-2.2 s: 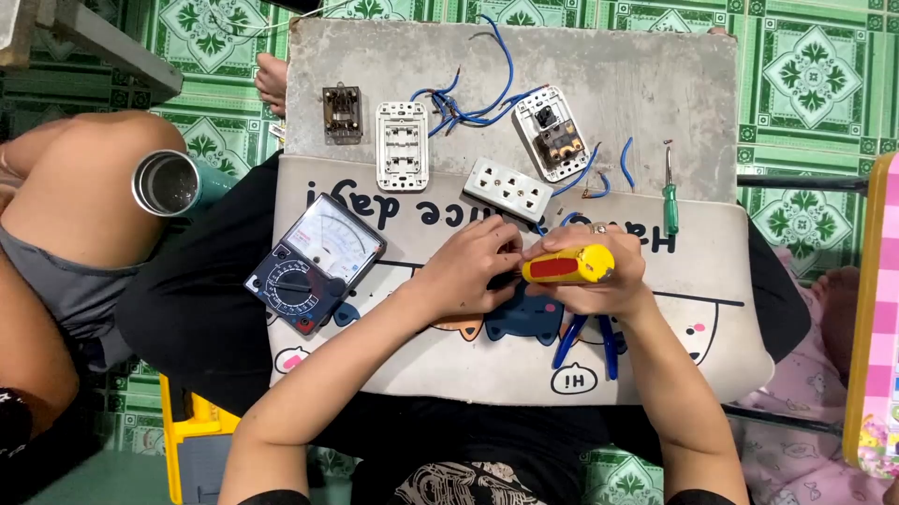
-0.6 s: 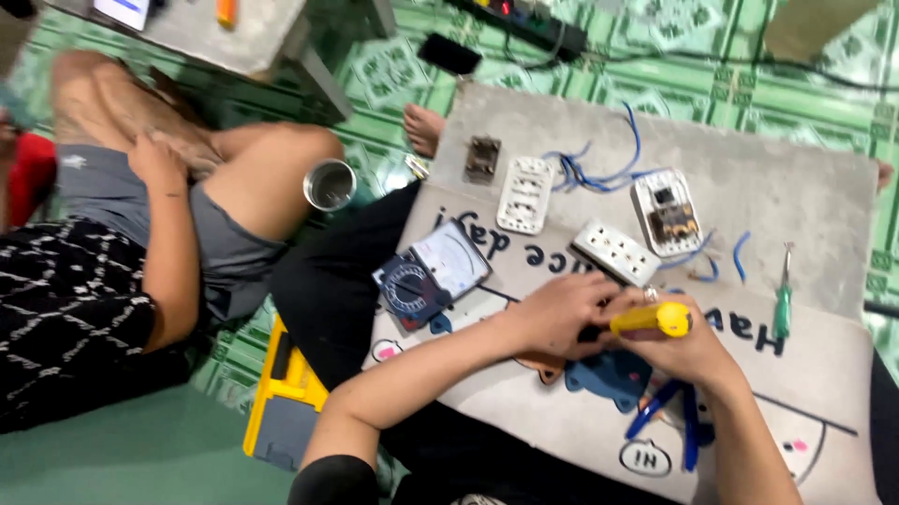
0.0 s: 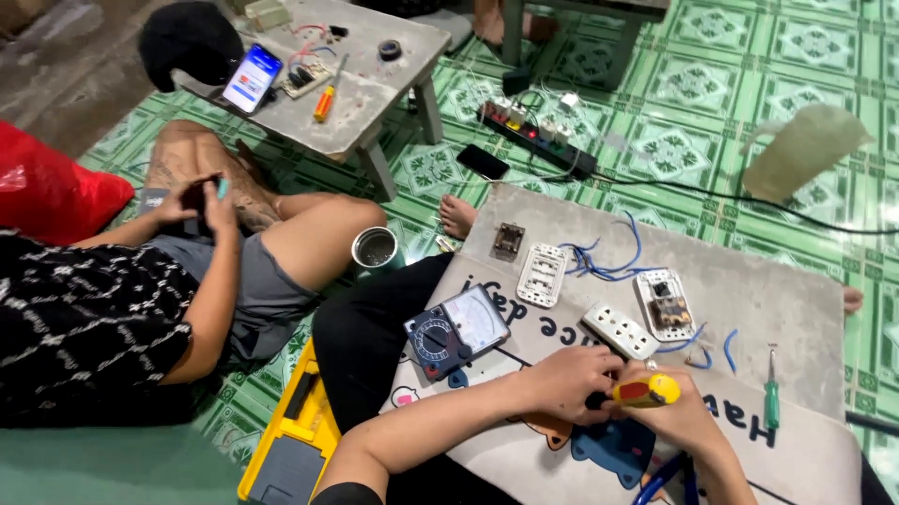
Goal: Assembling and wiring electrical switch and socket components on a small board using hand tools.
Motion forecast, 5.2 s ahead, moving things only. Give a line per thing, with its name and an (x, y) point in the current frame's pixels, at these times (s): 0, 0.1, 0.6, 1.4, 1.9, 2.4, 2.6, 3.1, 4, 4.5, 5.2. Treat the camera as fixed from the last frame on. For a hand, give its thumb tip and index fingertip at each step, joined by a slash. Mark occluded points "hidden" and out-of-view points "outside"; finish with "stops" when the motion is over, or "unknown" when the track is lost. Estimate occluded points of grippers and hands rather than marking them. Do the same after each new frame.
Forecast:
yellow and red screwdriver: (643, 391) (656, 387) (656, 390) (655, 395) (636, 378) (606, 365) (612, 349) (649, 391) (661, 399) (665, 408) (655, 397)
left hand: (612, 416)/(604, 398) (621, 416)/(607, 394) (614, 410)/(614, 396) (619, 413)/(612, 401) (604, 417)/(609, 393) (581, 397)/(596, 376) (574, 397)/(579, 378) (613, 411)/(610, 398) stops

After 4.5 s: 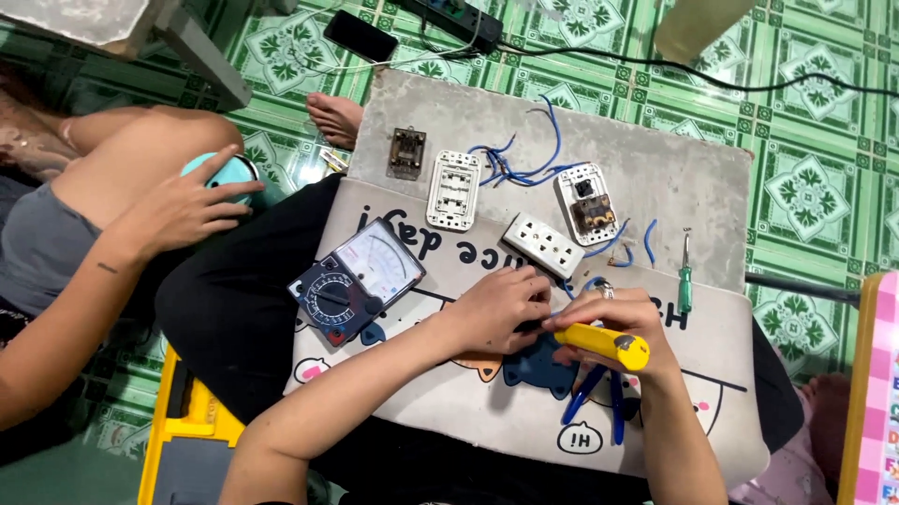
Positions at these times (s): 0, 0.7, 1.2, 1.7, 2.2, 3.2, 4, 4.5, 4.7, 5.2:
yellow and red screwdriver: (601, 342) (591, 330) (583, 335) (613, 303) (671, 204) (648, 211) (648, 209) (645, 209) (649, 209) (655, 207)
small black breaker with blue leads: (528, 327) (528, 326) (528, 326) (530, 321) (518, 308) (523, 314) (522, 309) (522, 307) (525, 305) (527, 301)
left hand: (537, 330)/(538, 319) (539, 333)/(537, 318) (544, 331)/(538, 318) (548, 330)/(545, 314) (519, 326)/(525, 295) (542, 313)/(530, 303) (536, 318)/(527, 304) (532, 303)/(529, 299) (533, 301)/(530, 297) (534, 315)/(545, 286)
right hand: (569, 359)/(559, 326) (552, 346)/(554, 315) (555, 347)/(562, 317) (564, 326)/(588, 301) (658, 232)/(683, 219) (643, 235)/(659, 219) (641, 241)/(663, 214) (642, 242)/(661, 214) (642, 239)/(666, 211) (646, 227)/(648, 218)

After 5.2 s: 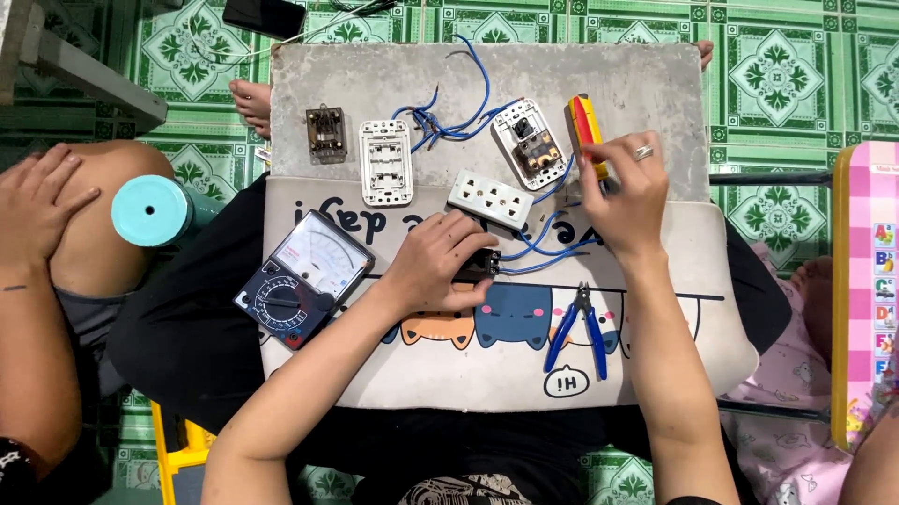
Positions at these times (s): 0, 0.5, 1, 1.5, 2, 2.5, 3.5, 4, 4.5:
small black breaker with blue leads: (478, 264) (482, 273) (469, 263) (472, 249) (470, 249) (470, 254) (445, 260) (445, 239) hidden
white triple socket: (490, 199) (490, 199) (532, 195) (555, 191) (530, 230) (526, 242) (541, 287) (532, 269) (528, 265)
left hand: (488, 276)/(492, 244) (491, 285)/(496, 249) (467, 279)/(489, 260) (468, 271)/(478, 226) (477, 264)/(475, 229) (481, 269)/(475, 237) (515, 318)/(514, 288) (504, 281)/(505, 253) (473, 264)/(491, 237)
right hand: (587, 157)/(586, 147) (526, 223)/(527, 186) (543, 223)/(554, 177) (570, 217)/(583, 170) (548, 256)/(537, 206) (518, 272)/(518, 226) (613, 154)/(616, 177) (629, 150)/(616, 177) (453, 128)/(454, 119)

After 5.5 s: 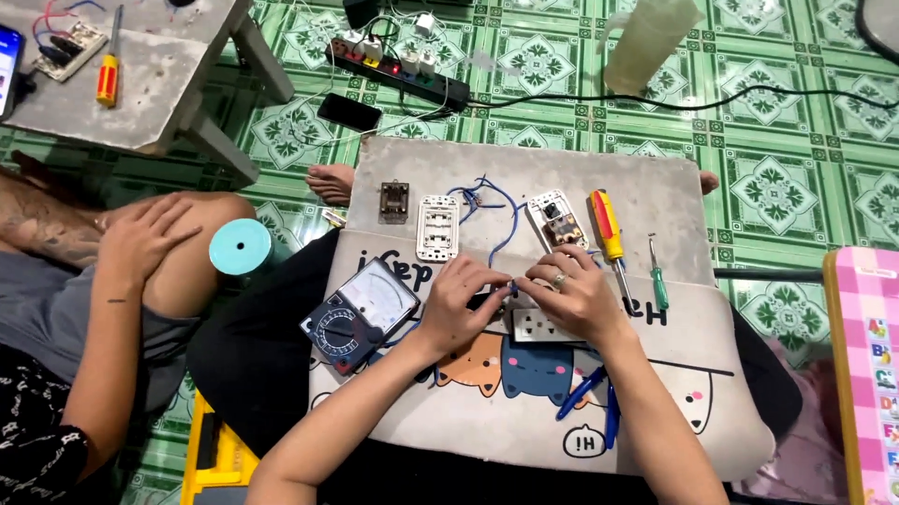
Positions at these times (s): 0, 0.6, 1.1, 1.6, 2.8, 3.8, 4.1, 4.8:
left hand: (508, 288)/(509, 278) (501, 285)/(499, 282) (472, 234)/(491, 226) (462, 188)/(470, 191) (496, 208)/(496, 198) (529, 278)/(530, 279) (525, 291)/(529, 289) (520, 275)/(517, 277)
right hand: (526, 282)/(520, 283) (520, 284)/(518, 288) (540, 281)/(549, 283) (540, 281)/(550, 282) (544, 278)/(550, 280) (544, 274)/(544, 279) (543, 286)/(541, 285) (557, 279)/(543, 262)

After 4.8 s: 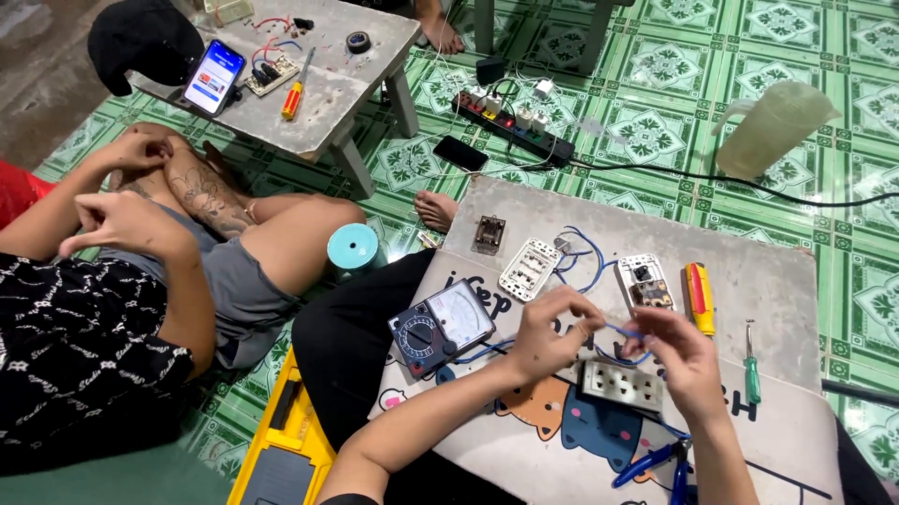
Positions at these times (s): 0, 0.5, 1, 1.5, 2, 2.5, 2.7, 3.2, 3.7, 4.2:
small black breaker with blue leads: (561, 354) (561, 354) (561, 354) (561, 354) (567, 356) (584, 329) (581, 345) stops
short blue wire piece: (621, 331) (614, 330) (617, 337) (662, 325) (664, 318) (657, 346) (643, 356) (629, 367) (613, 362) (617, 351)
left hand: (605, 321)/(602, 323) (604, 314)/(603, 323) (604, 327)/(600, 326) (599, 326)/(589, 319) (569, 370)/(570, 342) (600, 349)/(614, 320) (604, 360)/(612, 338) (620, 368)/(618, 343) (618, 363)/(620, 341) (617, 352)/(613, 353)
right hand: (641, 336)/(629, 317) (637, 328)/(628, 325) (618, 343)/(624, 341) (658, 327)/(661, 326) (663, 325)/(667, 316) (652, 346)/(656, 341) (635, 359)/(643, 357) (625, 370)/(632, 369) (619, 364)/(624, 369) (621, 352)/(620, 358)

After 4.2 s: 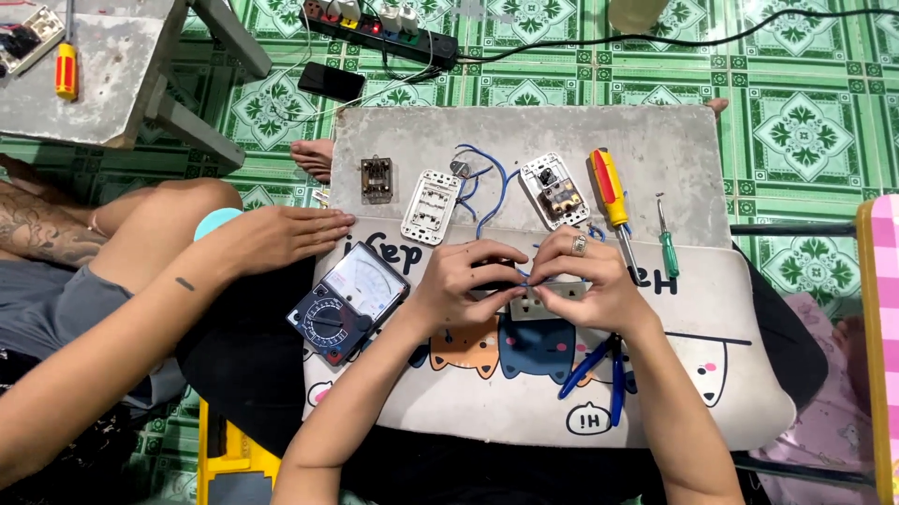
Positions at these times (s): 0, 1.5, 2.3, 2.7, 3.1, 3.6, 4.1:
yellow and red screwdriver: (608, 185) (619, 160) (565, 239) (561, 236) (527, 242) (556, 236) (541, 249)
small black breaker with blue leads: (492, 285) (503, 271) (506, 266) (506, 268) stops
left hand: (526, 282)/(522, 284) (521, 272)/(518, 268) stops
right hand: (530, 280)/(530, 287) (613, 206)/(621, 187) (534, 263)/(542, 237) (528, 259)/(529, 233) (511, 264)/(506, 255) (524, 259)/(516, 240) (510, 270)/(514, 248)

